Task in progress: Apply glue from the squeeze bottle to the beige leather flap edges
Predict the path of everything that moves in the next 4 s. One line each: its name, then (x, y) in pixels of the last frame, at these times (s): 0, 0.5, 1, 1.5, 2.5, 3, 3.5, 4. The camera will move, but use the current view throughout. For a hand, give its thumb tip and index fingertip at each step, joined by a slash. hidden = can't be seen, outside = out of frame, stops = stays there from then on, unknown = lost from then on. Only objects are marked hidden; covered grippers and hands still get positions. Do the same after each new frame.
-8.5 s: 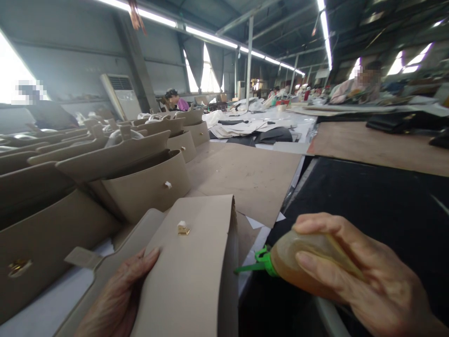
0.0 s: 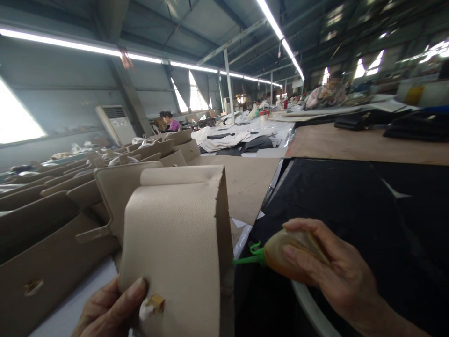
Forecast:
glue squeeze bottle with green nozzle: (289, 256) (291, 260) (295, 265) (299, 275) (298, 274) (295, 277) (299, 293) (297, 287)
left hand: (144, 279)/(145, 261) (146, 276)/(146, 261) (148, 277)/(150, 265) (147, 275)/(149, 264) (152, 272)/(153, 263) stops
right hand: (287, 243)/(286, 230) (289, 243)/(287, 234) (298, 252)/(295, 240) (296, 253)/(295, 242) (293, 253)/(294, 240) (292, 263)/(293, 248) (298, 273)/(295, 257) (296, 264)/(292, 251)

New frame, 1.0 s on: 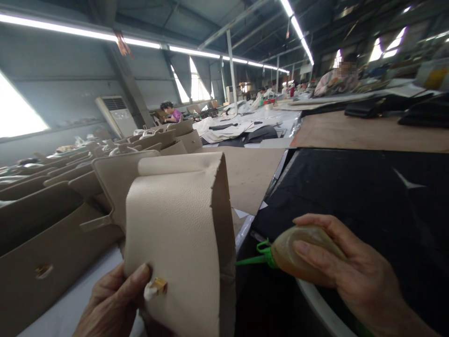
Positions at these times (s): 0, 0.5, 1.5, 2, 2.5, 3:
glue squeeze bottle with green nozzle: (300, 255) (303, 264) (302, 263) (299, 266) (303, 282) (300, 276)
right hand: (303, 242)/(300, 230) (301, 243)/(299, 232) (298, 243)/(298, 230) (296, 252)/(297, 237) (302, 262)/(299, 247) (301, 254)/(297, 241)

